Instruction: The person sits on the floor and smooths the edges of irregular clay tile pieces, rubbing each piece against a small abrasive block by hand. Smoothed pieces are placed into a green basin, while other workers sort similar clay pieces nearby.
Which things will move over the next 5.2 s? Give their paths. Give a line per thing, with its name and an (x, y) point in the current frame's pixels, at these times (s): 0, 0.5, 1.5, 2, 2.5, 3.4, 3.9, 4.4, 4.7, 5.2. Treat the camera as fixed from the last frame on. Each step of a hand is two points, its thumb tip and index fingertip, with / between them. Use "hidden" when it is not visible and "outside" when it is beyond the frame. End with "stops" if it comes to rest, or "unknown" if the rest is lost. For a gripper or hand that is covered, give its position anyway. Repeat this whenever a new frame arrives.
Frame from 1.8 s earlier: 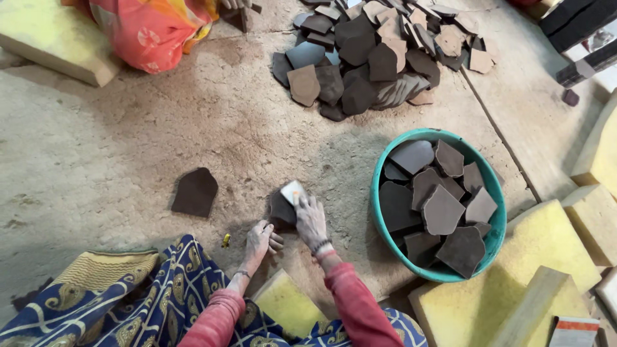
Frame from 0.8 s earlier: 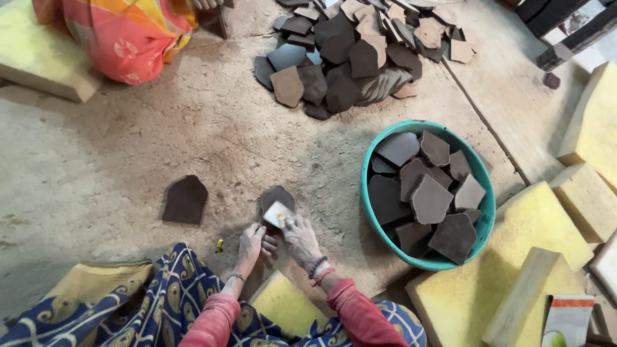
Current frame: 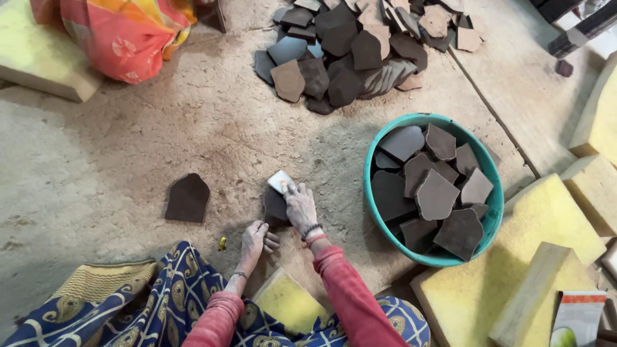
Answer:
white abrasive block: (281, 182) (286, 192) (282, 210) (280, 210) (277, 211) (273, 211) (280, 212) (332, 215) (332, 215) (329, 209)
dark brown clay tile: (275, 206) (277, 208) (283, 197) (283, 196) (284, 197) (285, 199) (283, 197) (289, 214) (289, 215) (295, 225)
left hand: (269, 219)/(273, 223) (270, 219)/(273, 224) (272, 218)/(276, 221) (273, 217)/(277, 220) (272, 221)/(277, 226) (270, 218)/(274, 220) (271, 216)/(273, 222) (284, 234)/(287, 239) (286, 212)/(272, 189) (287, 224)/(276, 202)
right hand: (291, 200)/(284, 183) (299, 213)/(291, 195) (293, 234)/(287, 217) (293, 230)/(285, 214) (289, 231)/(283, 215) (281, 232)/(277, 217) (290, 233)/(285, 218) (336, 209)/(330, 206) (340, 206)/(337, 209) (336, 198)/(331, 201)

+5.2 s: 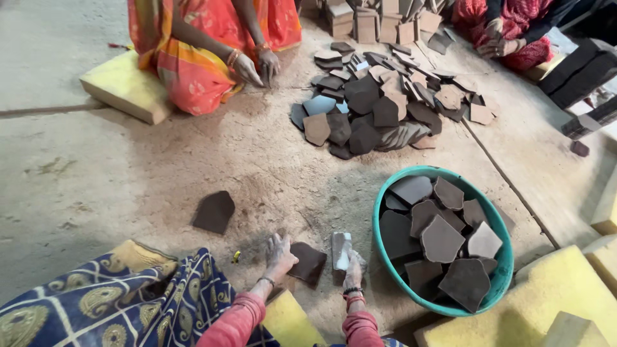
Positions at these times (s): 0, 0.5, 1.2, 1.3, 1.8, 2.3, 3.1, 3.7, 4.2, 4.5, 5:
white abrasive block: (341, 251) (340, 246) (335, 248) (335, 248) (336, 249) (346, 242) (309, 245) (309, 245) (290, 241) (311, 238) (296, 256)
dark brown clay tile: (307, 262) (308, 271) (312, 274) (313, 276) (314, 280) (313, 263) (297, 258) (298, 255) (304, 243) (299, 257) (306, 247)
left hand: (299, 259)/(292, 237) (302, 273)/(289, 238) (305, 276)/(290, 248) (304, 275)/(291, 251) (310, 280)/(296, 259) (311, 264)/(311, 253) (302, 266)/(296, 254) (297, 257)/(294, 251) (299, 255)/(294, 240) (299, 267)/(295, 255) (300, 266)/(293, 250)
right hand: (350, 241)/(345, 243) (347, 234)/(342, 236) (343, 239)/(338, 242) (343, 240)/(339, 239) (344, 242)/(341, 242) (356, 231)/(351, 230) (310, 261)/(310, 244) (311, 260)/(311, 244) (295, 258)/(291, 241) (309, 252)/(309, 238) (297, 273)/(297, 259)

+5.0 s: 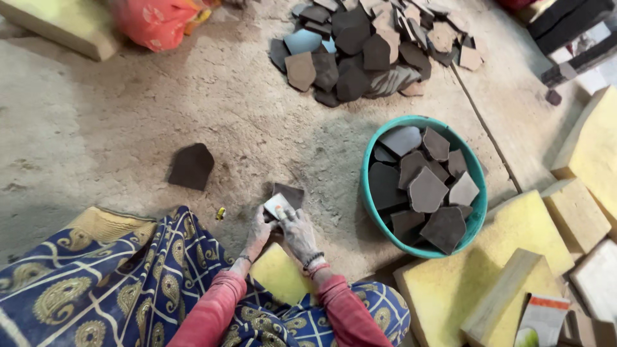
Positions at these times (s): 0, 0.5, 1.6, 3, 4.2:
white abrasive block: (279, 206) (267, 192) (300, 199) (300, 189) (273, 182)
dark brown clay tile: (288, 198) (291, 197) (283, 208) (286, 207) (273, 198)
right hand: (280, 223)/(280, 209) (267, 210)/(266, 194) (296, 211)/(297, 208) (301, 203)/(299, 193) (274, 204)/(273, 187)

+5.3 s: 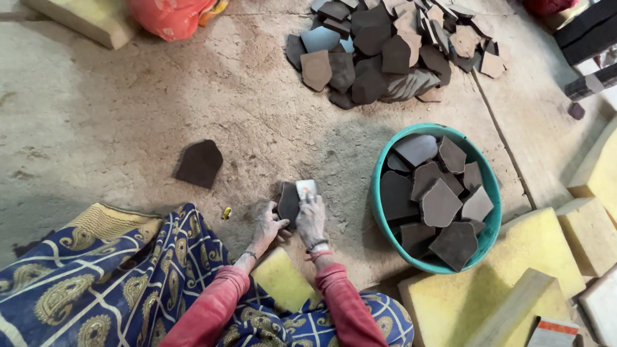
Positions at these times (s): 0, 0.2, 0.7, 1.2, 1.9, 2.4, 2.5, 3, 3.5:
white abrasive block: (307, 190) (284, 183) (297, 196) (307, 190) (289, 198) (285, 182) (293, 193) (287, 185) (312, 192)
dark brown clay tile: (288, 204) (302, 198) (285, 203) (289, 201) (301, 195) (285, 203) (286, 206) (302, 197) (293, 205)
right hand: (304, 206)/(303, 192) (283, 202)/(282, 195) (296, 215)/(293, 205) (305, 208)/(304, 196) (289, 220)/(291, 200) (291, 200)/(287, 183) (296, 213)/(294, 195) (288, 205)/(287, 193) (309, 211)/(310, 200)

